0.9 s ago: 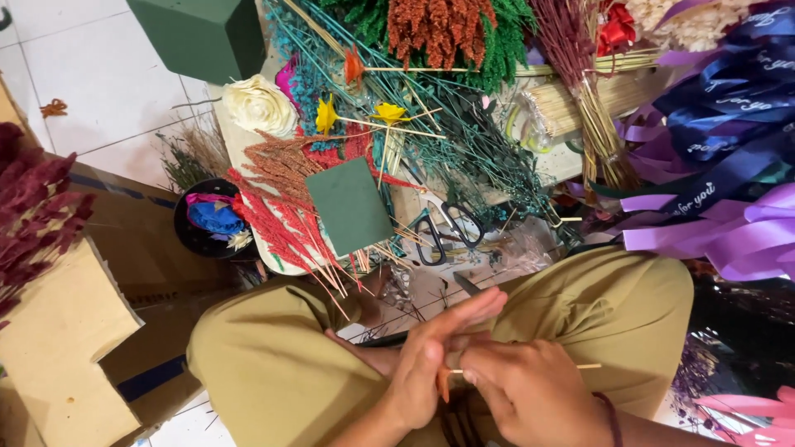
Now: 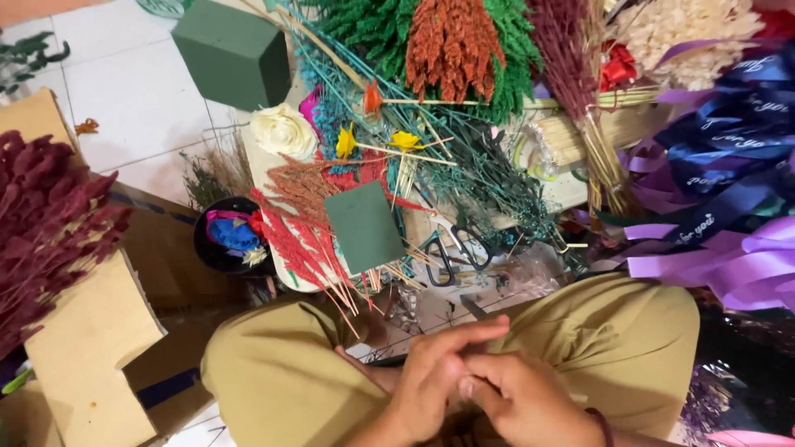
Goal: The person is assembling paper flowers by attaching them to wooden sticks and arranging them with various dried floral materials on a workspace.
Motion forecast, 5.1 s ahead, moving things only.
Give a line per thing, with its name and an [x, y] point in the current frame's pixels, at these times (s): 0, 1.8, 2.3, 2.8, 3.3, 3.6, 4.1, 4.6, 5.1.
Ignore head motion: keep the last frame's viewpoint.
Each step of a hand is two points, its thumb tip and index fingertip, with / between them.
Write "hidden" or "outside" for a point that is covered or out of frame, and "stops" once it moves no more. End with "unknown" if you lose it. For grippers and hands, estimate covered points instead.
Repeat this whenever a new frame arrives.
orange paper flower on a wooden stick: hidden [432, 370] [447, 411] [450, 380] [508, 382] [566, 303] [526, 213] [346, 220] [334, 234]
flat green floral foam block: [364, 227] [364, 227] [364, 227] [364, 227] [364, 227] [375, 224] [374, 245] [347, 257] [339, 261]
left hand: [456, 358]/[503, 329] [454, 370]/[461, 276] [438, 439]/[511, 339] [402, 434]/[493, 305] [354, 249]/[328, 225] [373, 224]/[339, 215] [373, 272]/[353, 222] [363, 273]/[347, 239] [364, 269]/[342, 231]
right hand: [464, 386]/[463, 397] [454, 381]/[445, 381] [453, 394]/[446, 382] [472, 388]/[474, 400] [511, 387]/[494, 375] [545, 326]/[549, 287] [489, 240]/[495, 184] [343, 239]/[332, 207] [332, 244]/[319, 223]

